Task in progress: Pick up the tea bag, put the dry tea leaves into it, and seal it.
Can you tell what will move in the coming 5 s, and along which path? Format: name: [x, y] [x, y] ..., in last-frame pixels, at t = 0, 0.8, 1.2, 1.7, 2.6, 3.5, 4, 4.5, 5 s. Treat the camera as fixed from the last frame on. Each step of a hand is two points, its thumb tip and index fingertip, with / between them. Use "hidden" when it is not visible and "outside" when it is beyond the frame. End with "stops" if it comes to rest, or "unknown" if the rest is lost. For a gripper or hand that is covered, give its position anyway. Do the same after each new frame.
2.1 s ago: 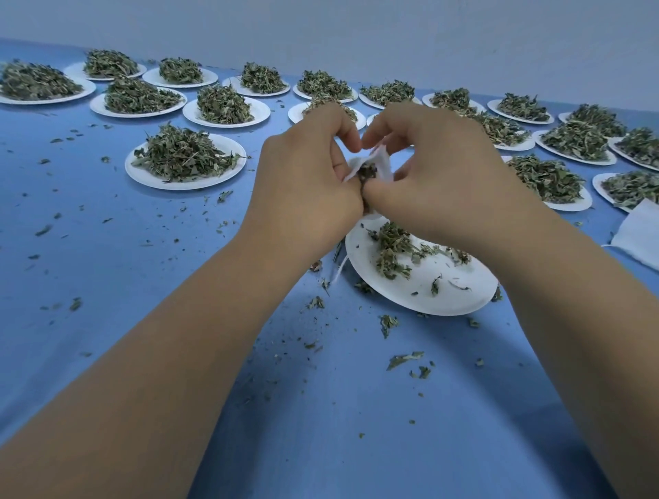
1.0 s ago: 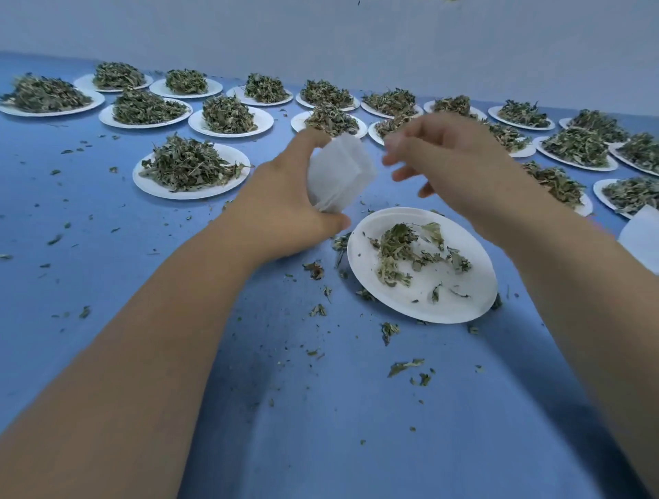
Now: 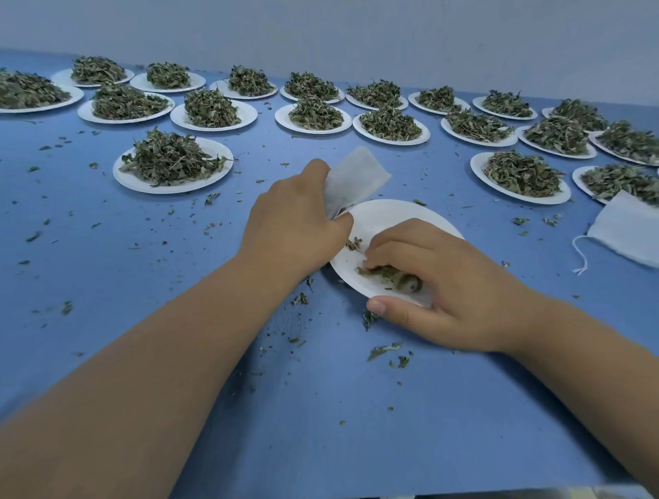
white drawstring tea bag: [353, 180] [357, 170] [359, 170] [360, 170] [345, 156] [347, 171] stops
bunch of dry tea leaves: [395, 276] [444, 159] [401, 143] [385, 128] hidden hidden hidden hidden hidden
left hand: [343, 208]/[324, 186] [348, 202]/[331, 172] [350, 201]/[337, 168] [347, 203]/[335, 173] [343, 190]/[325, 172] [338, 200]/[325, 182] [330, 200]/[318, 182] [338, 200]/[325, 174] [345, 195]/[327, 176]
right hand: [370, 295]/[367, 270] [423, 120]/[449, 123] [384, 120]/[390, 97] [391, 64]/[344, 107] [360, 131]/[367, 137] [419, 265]/[392, 252] [355, 246]/[353, 234] [401, 124]/[406, 114] [387, 122]/[375, 116]

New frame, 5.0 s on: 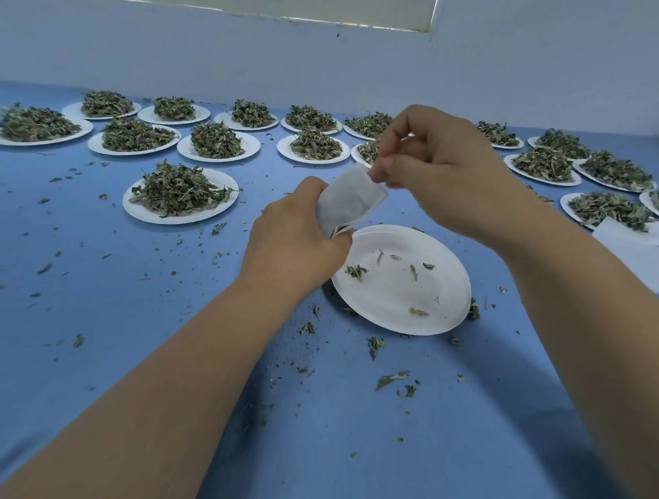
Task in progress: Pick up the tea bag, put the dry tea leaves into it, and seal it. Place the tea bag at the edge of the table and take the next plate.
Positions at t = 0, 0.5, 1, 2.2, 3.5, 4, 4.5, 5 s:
white drawstring tea bag: [349, 201] [232, 145] outside outside stops
white drawstring tea bag: [631, 250] [631, 250] [631, 250] [631, 250] [631, 250] [637, 250] [564, 192] [350, 157]
white paper plate of tea leaves: [180, 197] [180, 197] [180, 197] [172, 193] [416, 276] [399, 273] stops
heap of dry tea leaves: [179, 189] [179, 189] [179, 189] [170, 186] [418, 269] [405, 263] stops
left hand: [348, 226]/[331, 208] [259, 167]/[239, 163] outside [106, 181]/[116, 191] [359, 215]/[367, 214] [488, 203]/[490, 205] [594, 205]/[567, 227] [313, 162]/[330, 142]
right hand: [388, 161]/[377, 156] [280, 151]/[276, 133] outside [231, 158]/[238, 166] [421, 316]/[447, 229] [623, 284]/[598, 280] [590, 211]/[604, 209] [385, 160]/[393, 149]

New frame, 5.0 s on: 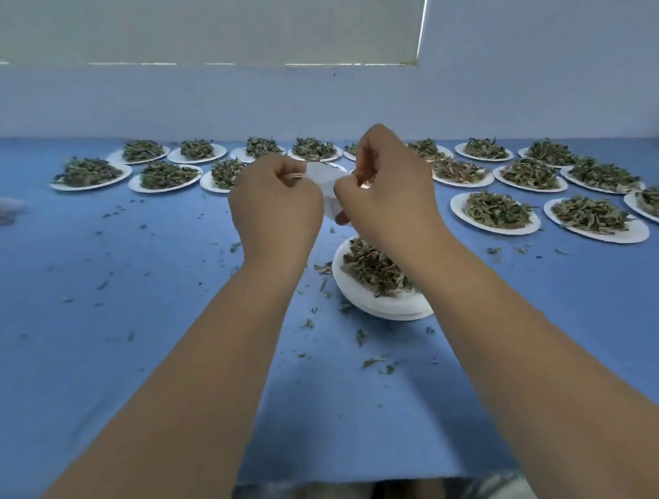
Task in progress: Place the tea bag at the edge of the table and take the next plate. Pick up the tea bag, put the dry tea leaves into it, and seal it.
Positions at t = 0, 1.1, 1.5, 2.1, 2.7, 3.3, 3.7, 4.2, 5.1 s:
white drawstring tea bag: [326, 185] [209, 221] [228, 228] [268, 228] [343, 219] [348, 228] [349, 234] [348, 231] [342, 234]
left hand: [299, 191]/[311, 175] [249, 246]/[243, 164] [271, 241]/[262, 205] [285, 239]/[272, 230] [339, 237]/[339, 213] [351, 245]/[343, 222] [352, 249]/[343, 234] [353, 245]/[343, 233] [342, 251]/[333, 236]
right hand: [353, 186]/[358, 177] [241, 230]/[251, 213] [261, 224]/[254, 224] [331, 242]/[326, 230] [368, 217]/[365, 210] [366, 220]/[368, 204] [356, 239]/[350, 224] [358, 233]/[358, 226] [380, 229]/[379, 228]

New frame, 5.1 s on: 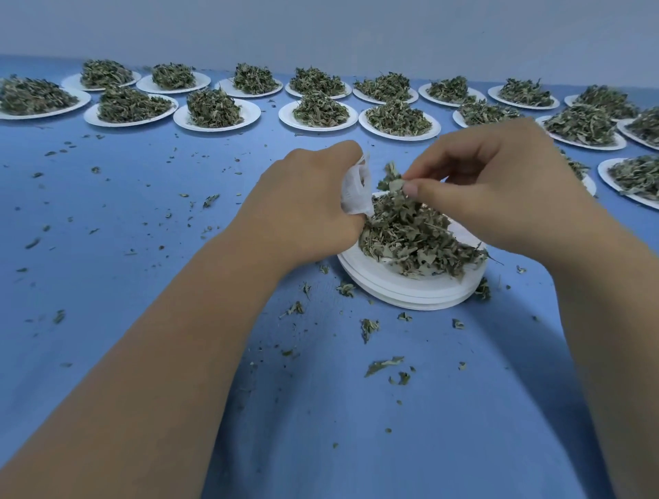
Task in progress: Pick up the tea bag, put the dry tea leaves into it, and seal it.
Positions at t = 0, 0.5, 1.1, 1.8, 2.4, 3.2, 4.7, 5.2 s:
white drawstring tea bag: [356, 189] [361, 186] [361, 185] [354, 198] [376, 209] [375, 206] [363, 198] [365, 199]
heap of dry tea leaves: [414, 237] [414, 237] [414, 237] [407, 223] [407, 219] [403, 226] [407, 240] [427, 256]
left hand: [351, 213]/[341, 193] [358, 208]/[350, 185] [370, 198]/[362, 180] [348, 212]/[346, 200] [368, 221]/[367, 194] [374, 214]/[372, 192] [367, 211]/[368, 185] [372, 211]/[375, 188]
right hand: [407, 186]/[407, 183] [382, 172]/[384, 167] [414, 207]/[365, 162] [403, 207]/[403, 199] [395, 202]/[401, 181] [386, 195]/[397, 168] [422, 201]/[392, 193] [382, 212]/[373, 209]

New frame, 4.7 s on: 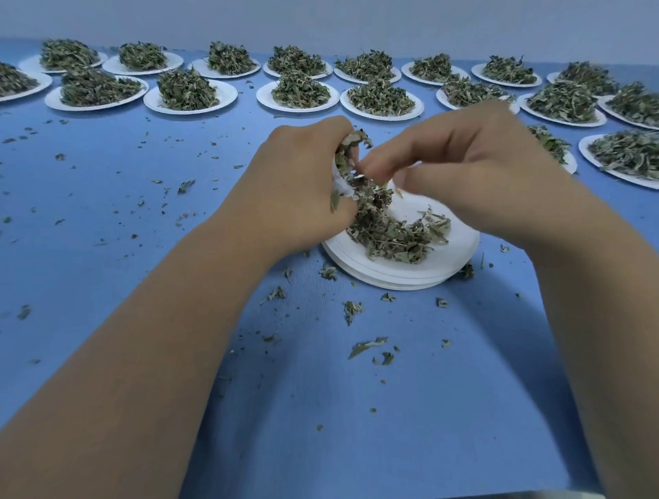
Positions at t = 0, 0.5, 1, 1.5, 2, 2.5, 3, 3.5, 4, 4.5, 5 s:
white drawstring tea bag: [343, 177] [344, 178] [350, 170] [375, 169] [392, 134] [394, 121] [374, 134] [378, 161] [372, 151] [360, 140] [276, 103]
left hand: [347, 190]/[347, 164] [352, 191]/[354, 166] [350, 188]/[369, 101] [377, 193]/[402, 108] [372, 119]/[360, 120] [387, 145]/[384, 147] [347, 121]/[347, 113] [350, 134]/[352, 117] [336, 120]/[339, 105] [338, 111]/[338, 80] [304, 135]/[281, 69]
right hand: [402, 178]/[370, 170] [362, 191]/[352, 188] [372, 164]/[382, 152] [375, 187]/[362, 158] [383, 146]/[381, 124] [399, 144]/[407, 138] [399, 137]/[391, 98] [388, 121]/[375, 109] [425, 112]/[454, 108] [362, 118]/[348, 118] [284, 37]/[284, 79]

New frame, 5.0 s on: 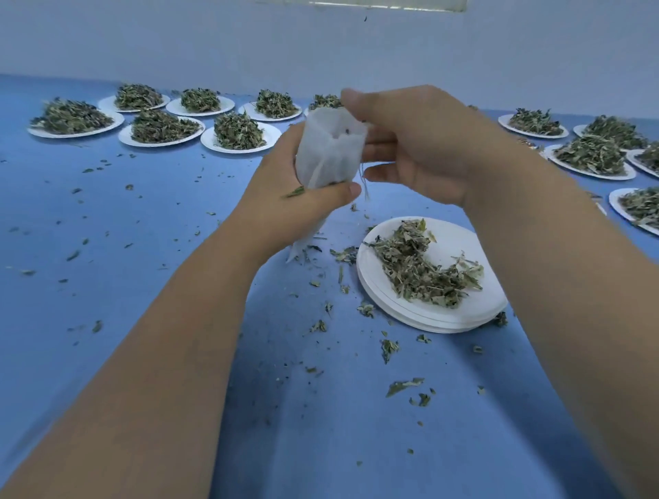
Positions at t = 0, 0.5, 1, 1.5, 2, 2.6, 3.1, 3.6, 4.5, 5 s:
white drawstring tea bag: [329, 156] [310, 174] [310, 181] [367, 203] [376, 214] [384, 219] [399, 225] [380, 210] [372, 202] [389, 207]
heap of dry tea leaves: [424, 265] [424, 265] [424, 265] [413, 265] [427, 225] [408, 241] [420, 252] [415, 265] [432, 295] hidden
left hand: [353, 185]/[335, 128] [338, 163]/[345, 158] [331, 163]/[344, 152] [352, 230]/[351, 205] [345, 238]/[359, 208] [372, 238]/[372, 213] [378, 238]/[386, 213] [364, 226]/[367, 201] [362, 223]/[351, 209] [369, 225]/[365, 206]
right hand: [345, 106]/[339, 137] [338, 153]/[351, 151] [333, 174]/[331, 193] [420, 300]/[381, 247] [442, 217]/[420, 207] [421, 241]/[403, 226] [421, 238]/[416, 227] [416, 217]/[436, 213] [401, 299]/[392, 277] [453, 188]/[494, 243]

